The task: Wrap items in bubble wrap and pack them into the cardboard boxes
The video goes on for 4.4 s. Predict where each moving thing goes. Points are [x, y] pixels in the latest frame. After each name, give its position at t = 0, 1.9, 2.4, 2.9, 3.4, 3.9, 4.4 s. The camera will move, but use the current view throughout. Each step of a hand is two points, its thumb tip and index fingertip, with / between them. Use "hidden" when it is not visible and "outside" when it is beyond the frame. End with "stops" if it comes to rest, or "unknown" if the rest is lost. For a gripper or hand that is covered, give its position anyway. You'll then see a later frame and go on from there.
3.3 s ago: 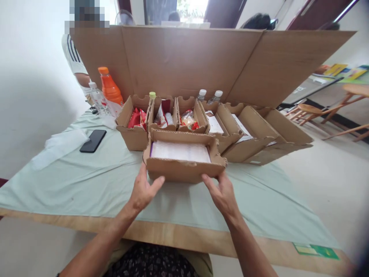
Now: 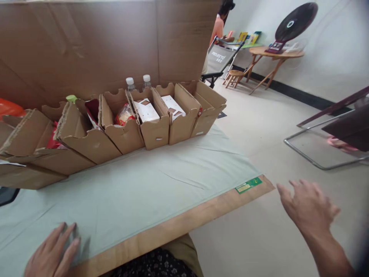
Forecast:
bunch of bubble wrap pieces: hidden hidden hidden [218, 93] [157, 176] [135, 189] [133, 185]

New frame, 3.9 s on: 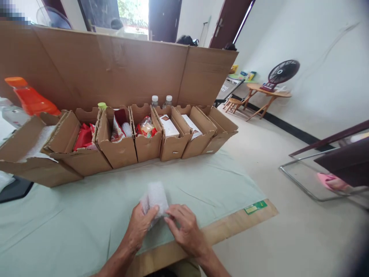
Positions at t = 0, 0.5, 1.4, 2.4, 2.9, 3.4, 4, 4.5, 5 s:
bunch of bubble wrap pieces: [155, 200] [149, 196] [149, 196] [149, 207] [150, 206] [150, 229] [134, 204] [137, 206] [113, 234]
left hand: [159, 204]/[159, 199] [149, 199]/[150, 196] [149, 199]/[150, 194] [149, 196]/[150, 194] [149, 196]/[151, 194] [140, 230]/[149, 207] [131, 199]/[119, 180] [134, 204]/[132, 194] [107, 241]/[120, 203]
right hand: [172, 213]/[169, 211] [205, 136]/[200, 135] [192, 140]/[191, 140] [177, 135]/[172, 139] [169, 136]/[171, 141] [158, 178]/[164, 189] [150, 135]/[144, 135] [145, 136]/[144, 136] [141, 184]/[149, 189]

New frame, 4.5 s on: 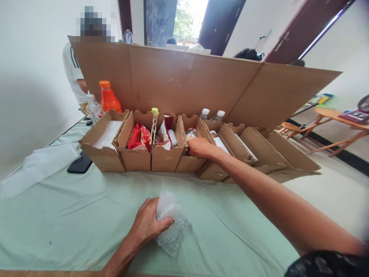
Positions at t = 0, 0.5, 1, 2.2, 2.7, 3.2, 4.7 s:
bunch of bubble wrap pieces: [171, 223] [162, 254] [153, 210] [136, 212] [125, 212] [105, 235] [20, 194]
long bubble wrap piece: [108, 135] [108, 135] [108, 135] [108, 135] [108, 135] [108, 135] [127, 211]
small bubble wrap piece: hidden hidden [141, 148] [143, 142] [141, 124] [121, 207] hidden
left hand: [168, 219]/[166, 206] [152, 258]/[166, 218] [150, 209]/[136, 183] [134, 212]/[135, 199] [121, 214]/[123, 200] unknown
right hand: [191, 150]/[189, 149] [196, 208]/[205, 218] [172, 134]/[173, 132] [147, 139]/[144, 143] [150, 126]/[150, 130] [137, 196]/[133, 201] [126, 224]/[127, 229]

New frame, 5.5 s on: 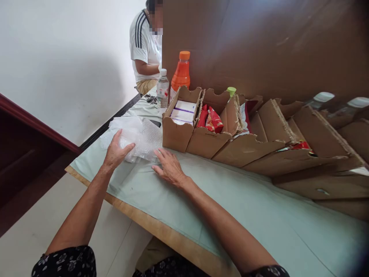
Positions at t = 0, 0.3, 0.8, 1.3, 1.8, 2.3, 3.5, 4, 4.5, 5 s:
bunch of bubble wrap pieces: [133, 143] [137, 141] [137, 141] [141, 140] [138, 143] [139, 140] [135, 143] stops
left hand: [134, 144]/[122, 129] [136, 136]/[130, 126] [129, 122]/[126, 119] [149, 111]/[143, 108] [159, 137]/[155, 127] [141, 137]/[134, 125] [221, 208]/[223, 191] [210, 225]/[219, 209] [210, 226]/[225, 212] [207, 225]/[224, 213]
right hand: [151, 166]/[152, 152] [157, 172]/[156, 162] [157, 172]/[156, 162] [157, 172]/[155, 162] [156, 172]/[156, 162] [156, 172]/[156, 162] [266, 220]/[268, 204] [323, 273]/[308, 250] [368, 241]/[352, 224] outside

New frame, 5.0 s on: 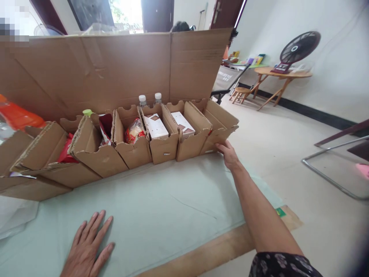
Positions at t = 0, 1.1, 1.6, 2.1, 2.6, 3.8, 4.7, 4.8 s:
cardboard box with red snack packet: [219, 126] [207, 126] [207, 126] [193, 146] [178, 166] stops
left hand: [108, 242]/[112, 219] outside/[118, 248] outside/[112, 269] outside/[111, 268] outside/[112, 266] outside/[161, 266] outside outside
right hand: [215, 144]/[216, 138] [175, 243]/[163, 229] unknown

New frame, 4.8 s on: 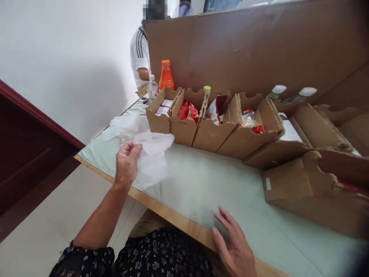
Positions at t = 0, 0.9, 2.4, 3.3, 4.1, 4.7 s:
square bubble wrap sheet: [151, 156] [214, 206] [200, 203] [201, 205] [203, 198] [205, 189]
left hand: [142, 144]/[138, 145] [191, 182]/[186, 167] [165, 168]/[177, 162] [176, 198]/[176, 201] [180, 191]/[177, 181] [187, 212]/[184, 192]
right hand: [214, 227]/[213, 212] [242, 215]/[236, 205] [192, 248]/[185, 233] [224, 236]/[228, 215] [231, 206]/[228, 204] [209, 223]/[207, 201]

